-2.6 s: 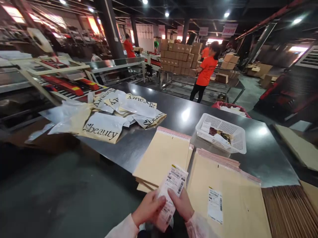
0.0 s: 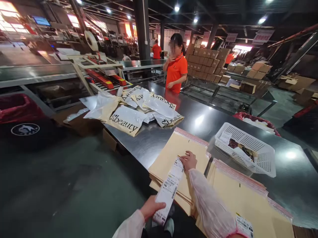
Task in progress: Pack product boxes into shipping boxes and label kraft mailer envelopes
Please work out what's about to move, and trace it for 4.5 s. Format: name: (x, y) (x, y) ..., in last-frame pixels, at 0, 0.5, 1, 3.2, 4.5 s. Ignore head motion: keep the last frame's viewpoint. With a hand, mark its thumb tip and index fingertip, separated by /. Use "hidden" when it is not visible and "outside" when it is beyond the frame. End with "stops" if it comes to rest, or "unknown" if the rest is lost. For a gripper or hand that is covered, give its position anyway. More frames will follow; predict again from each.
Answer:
strip of white shipping labels: (169, 190) (176, 198) (185, 207) (176, 195) (165, 197)
kraft mailer envelope: (179, 162) (184, 162) (247, 218) (247, 218) hidden
kraft mailer envelope: hidden hidden (182, 162) (182, 162) (233, 200)
right hand: (180, 158)/(181, 156) (209, 165)/(212, 165) (200, 207)/(199, 194) (176, 195)/(176, 187) (254, 197)/(266, 200)

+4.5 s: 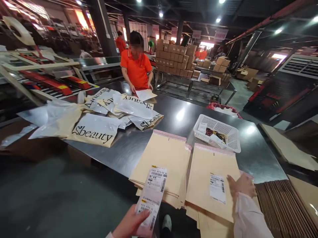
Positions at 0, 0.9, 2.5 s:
right hand: (227, 172)/(235, 171) (154, 186)/(157, 185) (183, 184)/(186, 175)

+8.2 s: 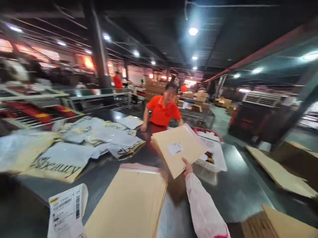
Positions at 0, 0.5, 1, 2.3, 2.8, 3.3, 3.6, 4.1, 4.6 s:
strip of white shipping labels: hidden hidden outside hidden (94, 222) outside outside outside outside
stack of labeled kraft mailers: (178, 148) (157, 136) (141, 127) stops
kraft mailer envelope: (129, 204) (129, 204) (129, 204) (134, 200) (157, 207) (191, 217) (191, 217) (191, 217) hidden
kraft mailer envelope: hidden hidden hidden hidden (126, 194) (126, 194) (126, 194) (129, 196) (178, 208)

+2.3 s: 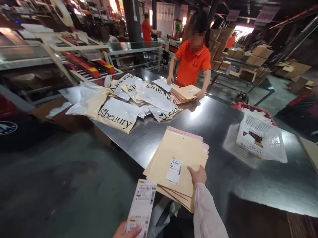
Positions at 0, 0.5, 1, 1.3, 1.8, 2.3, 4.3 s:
strip of white shipping labels: hidden (161, 178) (168, 195) (165, 199) (163, 199) (161, 199) hidden
kraft mailer envelope: (176, 162) (202, 178) (250, 207) (250, 207) (250, 207) hidden hidden
kraft mailer envelope: hidden (176, 159) (176, 159) (176, 159) (175, 159) (226, 188) hidden
kraft mailer envelope: hidden hidden hidden hidden hidden (172, 159) (232, 202)

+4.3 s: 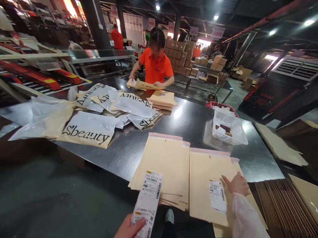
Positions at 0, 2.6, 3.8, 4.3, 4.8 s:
strip of white shipping labels: hidden (154, 201) hidden hidden (167, 205)
kraft mailer envelope: hidden (163, 164) hidden (230, 201) (238, 196)
right hand: (218, 174)/(225, 171) (156, 189)/(156, 189) unknown

